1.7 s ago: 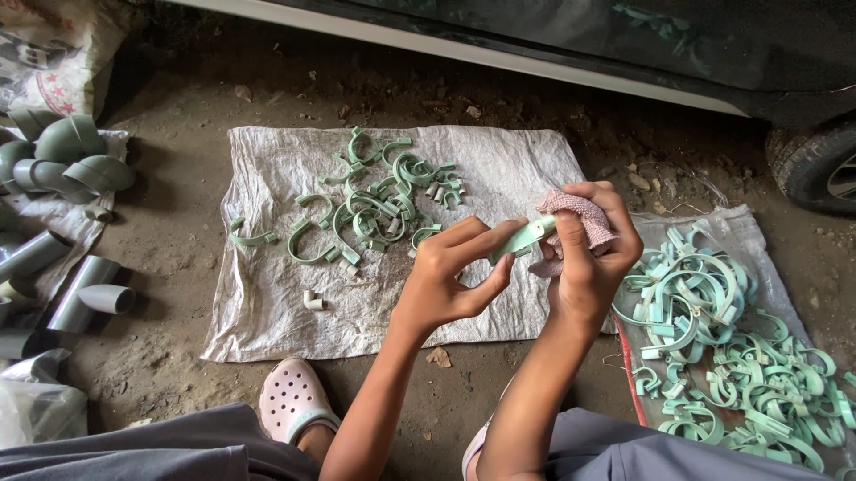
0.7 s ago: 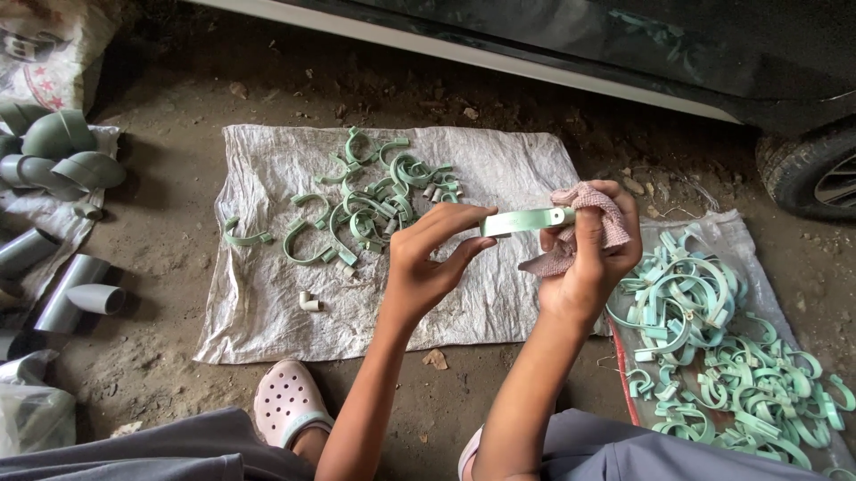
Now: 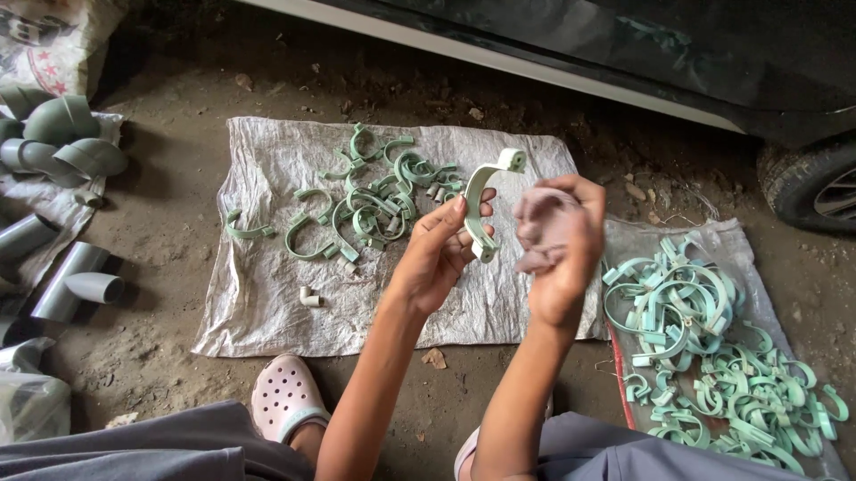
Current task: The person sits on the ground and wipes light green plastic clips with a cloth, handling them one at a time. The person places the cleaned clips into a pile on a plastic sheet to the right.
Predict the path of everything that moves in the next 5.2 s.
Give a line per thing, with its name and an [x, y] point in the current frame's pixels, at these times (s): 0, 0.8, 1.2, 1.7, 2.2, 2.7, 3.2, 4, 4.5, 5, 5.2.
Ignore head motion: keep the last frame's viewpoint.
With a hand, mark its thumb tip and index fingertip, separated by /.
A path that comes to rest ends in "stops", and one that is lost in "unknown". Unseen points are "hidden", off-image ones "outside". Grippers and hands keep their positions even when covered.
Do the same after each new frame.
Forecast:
pink cloth: [546, 227] [598, 233] [578, 215] [525, 218] [517, 228] [526, 228] [519, 225] [506, 224] stops
light green plastic clip: [477, 195] [548, 205] [543, 184] [530, 168] [523, 178] [530, 176] [524, 173] [518, 179] stops
left hand: [464, 201]/[486, 198] [511, 235]/[526, 223] [510, 234]/[516, 216] [492, 226]/[496, 215] [479, 228]/[485, 219] [492, 234]/[492, 218] [481, 228]/[485, 218] [471, 220]/[477, 218] [481, 223]/[482, 220] stops
right hand: [577, 212]/[553, 183] [579, 188]/[585, 191] [582, 199]/[597, 184] [510, 197]/[503, 201] [518, 223]/[491, 218] [523, 218]/[495, 220] [506, 220]/[499, 207] [494, 228]/[483, 199] [508, 201]/[491, 209] [511, 197]/[488, 209] [502, 200]/[485, 212]

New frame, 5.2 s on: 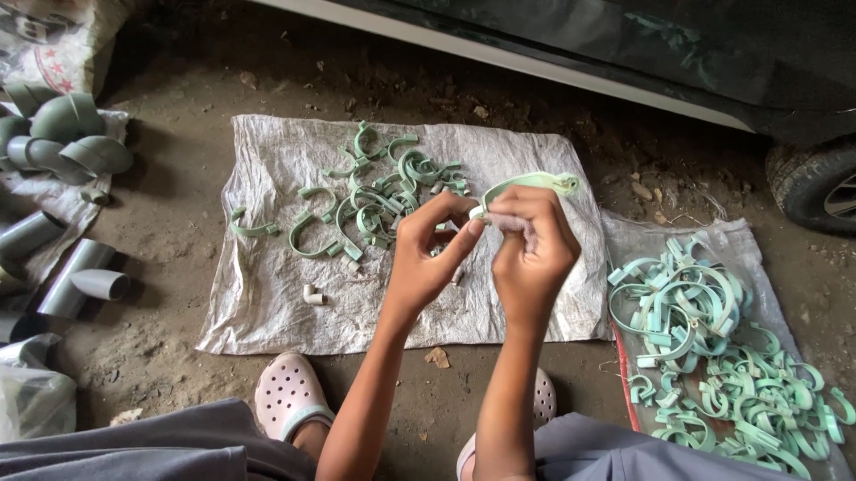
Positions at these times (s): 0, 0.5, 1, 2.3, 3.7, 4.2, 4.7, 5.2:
pink cloth: [512, 226] [503, 221] [495, 217] [499, 223] [554, 212] [543, 219] [536, 225] [543, 216]
light green plastic clip: [522, 182] [516, 179] [511, 177] [520, 186] [509, 208] [494, 217] [497, 211] [498, 206]
left hand: [485, 219]/[483, 219] [479, 216]/[476, 216] [472, 211]/[469, 210] [471, 208]/[476, 207] [497, 239]/[496, 239] [482, 209]/[502, 209] [486, 209]/[500, 220] [488, 204]/[493, 223]
right hand: [506, 200]/[489, 212] [498, 197]/[480, 207] [500, 194]/[474, 205] [490, 194]/[474, 205] [569, 194]/[573, 199] [536, 201]/[550, 209] [510, 203]/[531, 205] [513, 191]/[542, 204]

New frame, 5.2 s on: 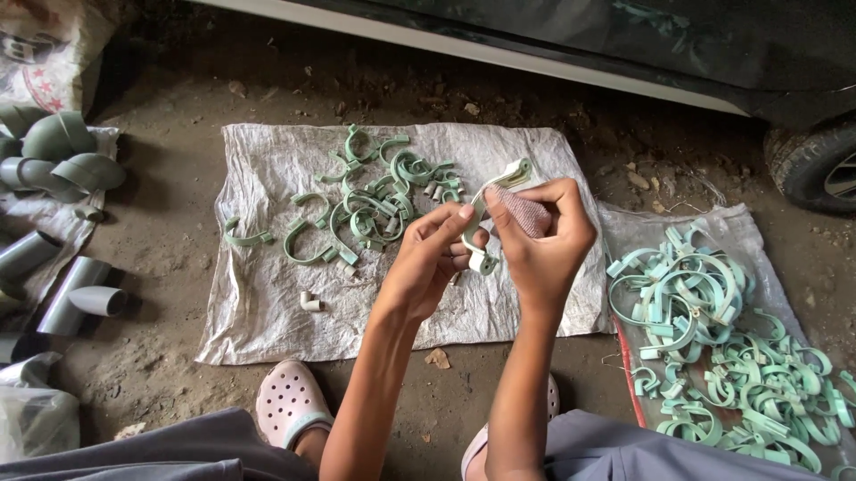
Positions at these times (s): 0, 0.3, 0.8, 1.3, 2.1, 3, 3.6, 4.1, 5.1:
pink cloth: [526, 214] [602, 203] [543, 215] [579, 229] [561, 251] [542, 233] [536, 233] [525, 242] [533, 239]
light green plastic clip: [480, 206] [471, 195] [494, 215] [490, 219] [493, 238] [484, 234] [483, 233] [480, 233] [475, 229]
left hand: [469, 205]/[476, 223] [463, 211]/[476, 219] [482, 223]/[500, 226] [478, 223]/[497, 223] [490, 238]/[497, 226] [491, 245]/[493, 223] [494, 243]/[491, 224] [491, 242]/[493, 223] [478, 238]/[481, 216]
right hand: [494, 190]/[524, 202] [595, 171]/[615, 198] [507, 194]/[538, 202] [574, 200]/[577, 191] [551, 217]/[558, 230] [557, 201]/[540, 224] [540, 211]/[540, 229] [524, 213]/[526, 231] [531, 210]/[534, 233]

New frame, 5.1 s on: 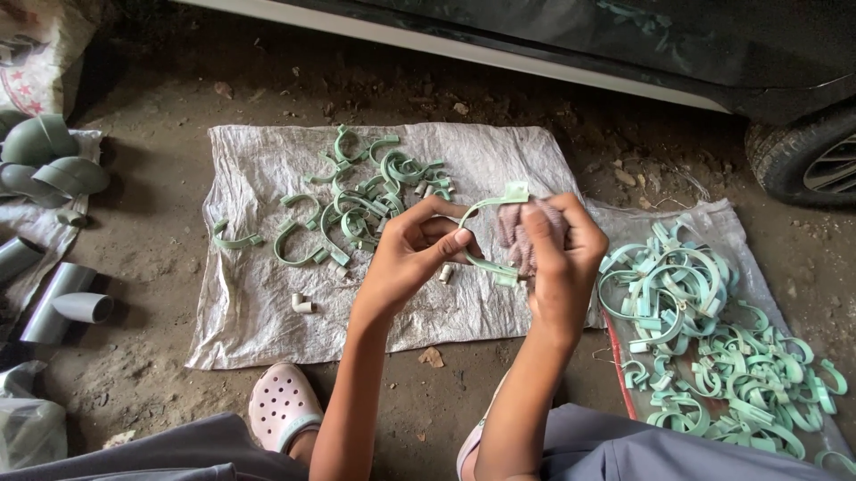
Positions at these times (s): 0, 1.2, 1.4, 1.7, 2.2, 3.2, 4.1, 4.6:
pink cloth: [524, 234] [517, 232] [513, 228] [512, 230] [511, 232] [511, 215] [635, 284] [740, 349]
light green plastic clip: [467, 224] [463, 225] [462, 224] [464, 223] [460, 220] [465, 210] [645, 267] hidden
left hand: [470, 234]/[472, 213] [467, 229]/[472, 210] [468, 230]/[471, 212] [469, 226]/[474, 211] [470, 227]/[471, 205] [468, 220]/[475, 193] [606, 243]/[615, 217] [606, 251]/[603, 231]
right hand: [522, 205]/[525, 228] [520, 200]/[522, 230] [517, 198]/[520, 224] [506, 201]/[511, 224] [504, 202]/[505, 219] [493, 213]/[499, 172] [664, 258]/[665, 244] [768, 357]/[773, 355]

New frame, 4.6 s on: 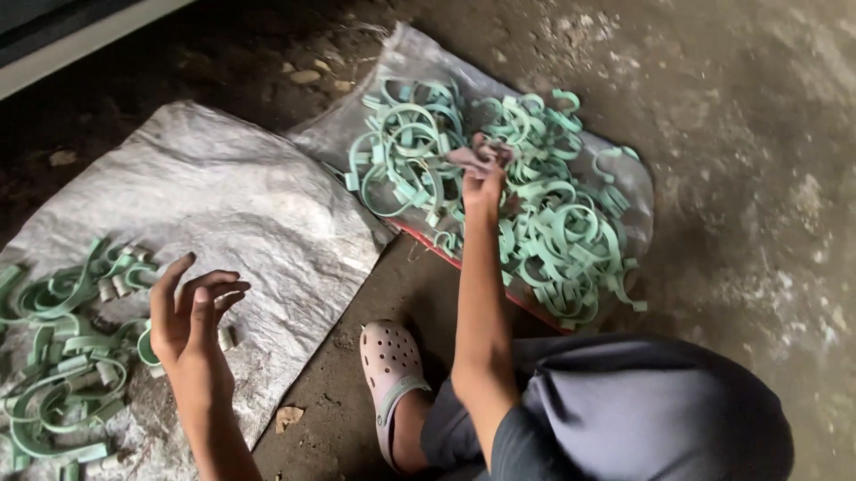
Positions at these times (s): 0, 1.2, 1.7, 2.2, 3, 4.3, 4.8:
pink cloth: [477, 159] [65, 352] [136, 303] outside outside outside outside
light green plastic clip: [146, 346] [89, 376] [136, 323] outside outside outside outside
left hand: [202, 290]/[194, 260] [103, 429]/[63, 398] [7, 443]/outside outside outside outside outside
right hand: [496, 147]/[496, 144] [84, 351]/[45, 338] [132, 307]/[110, 289] outside outside outside outside

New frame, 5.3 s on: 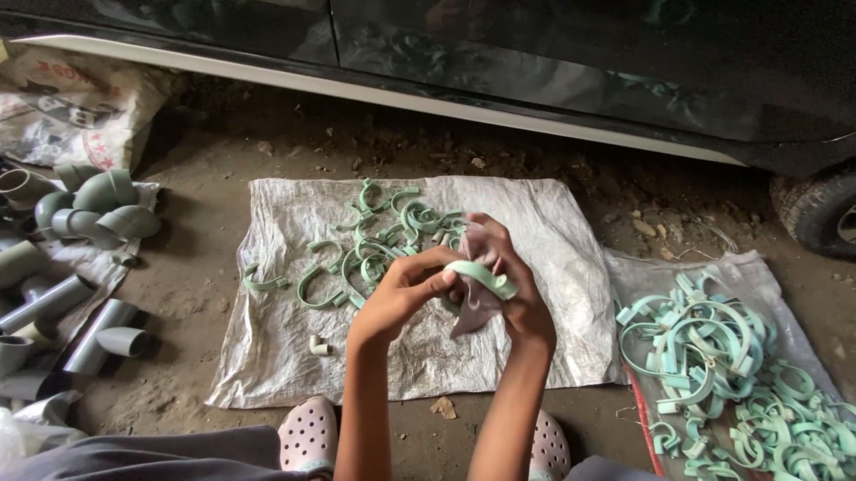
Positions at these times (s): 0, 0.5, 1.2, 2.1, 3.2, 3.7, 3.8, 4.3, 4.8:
pink cloth: [479, 274] [473, 300] [435, 305] [476, 241] [509, 263] [542, 287] [499, 282] [457, 255] [453, 292]
light green plastic clip: [479, 274] [450, 268] [428, 284] [431, 242] [463, 259] [443, 239] [442, 237] [438, 243] [430, 244]
left hand: [458, 273]/[471, 274] [434, 270]/[444, 266] [426, 296]/[428, 288] [411, 242]/[422, 241] [449, 275]/[451, 249] [435, 258]/[432, 234] stops
right hand: [469, 303]/[467, 237] [505, 276]/[507, 271] [457, 296]/[457, 297] [504, 229]/[498, 227] [511, 241]/[507, 247] [561, 240]/[552, 267] [534, 236]/[526, 247] [470, 239]/[464, 203] [463, 250]/[453, 233]

